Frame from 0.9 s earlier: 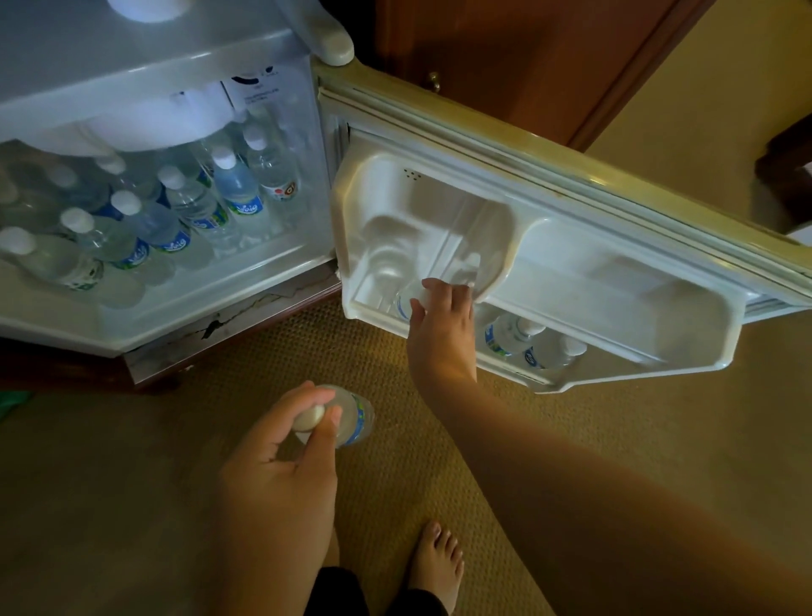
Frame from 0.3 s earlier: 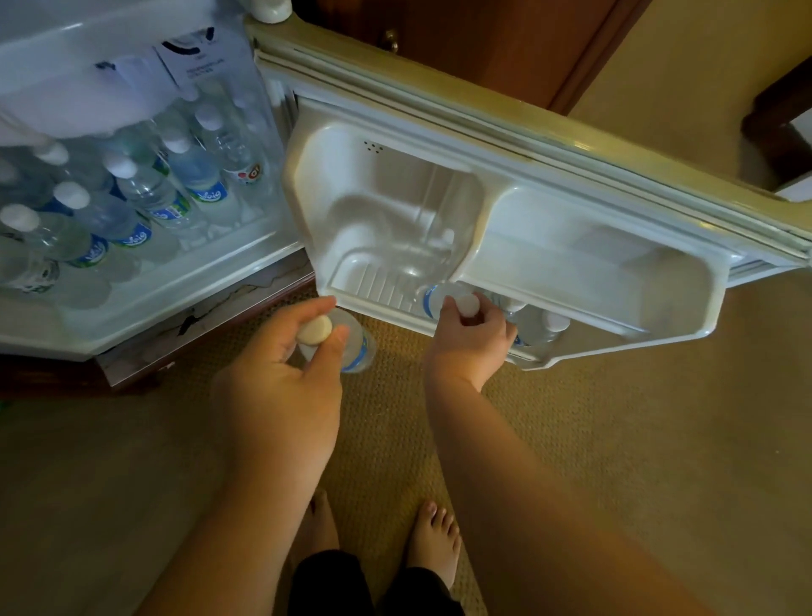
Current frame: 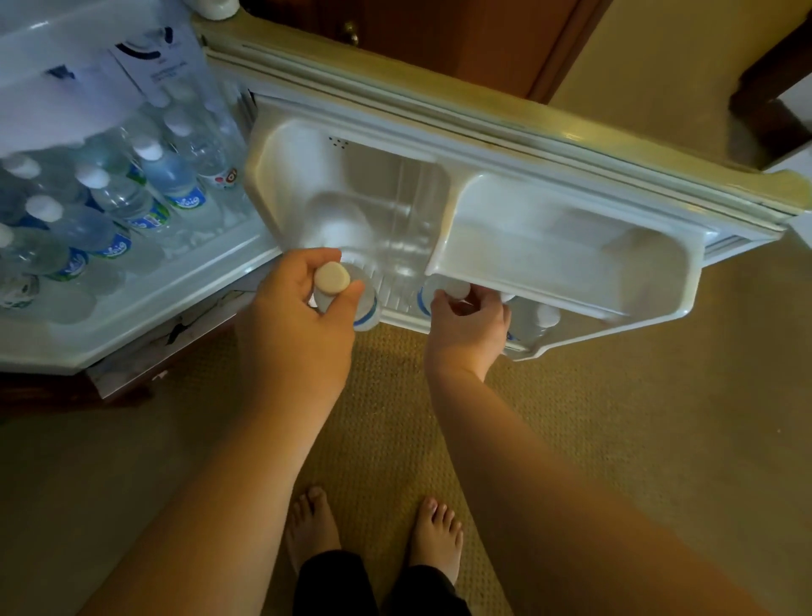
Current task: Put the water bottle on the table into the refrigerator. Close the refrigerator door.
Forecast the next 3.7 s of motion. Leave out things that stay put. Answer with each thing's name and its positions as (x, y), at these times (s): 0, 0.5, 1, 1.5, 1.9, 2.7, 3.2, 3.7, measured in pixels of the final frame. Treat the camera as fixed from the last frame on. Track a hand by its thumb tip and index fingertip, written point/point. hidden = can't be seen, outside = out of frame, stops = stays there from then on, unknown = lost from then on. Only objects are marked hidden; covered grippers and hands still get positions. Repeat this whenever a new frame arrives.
clear water bottle with blue label: (351, 296) (379, 261) (397, 266) (409, 270) (395, 287) hidden hidden hidden
mini refrigerator door: (488, 210) (488, 210) (477, 215) (482, 203) (479, 223) (201, 354) outside (28, 214)
left hand: (359, 281)/(337, 255) (385, 239)/(369, 214) (403, 256)/(399, 235) (413, 272)/(415, 257) (397, 315)/(371, 272) outside outside outside
right hand: (441, 291)/(460, 289) (390, 335)/(387, 327) (449, 360)/(452, 349) (546, 71)/(553, 137) (537, 92)/(549, 164) (15, 513)/(88, 342) outside outside

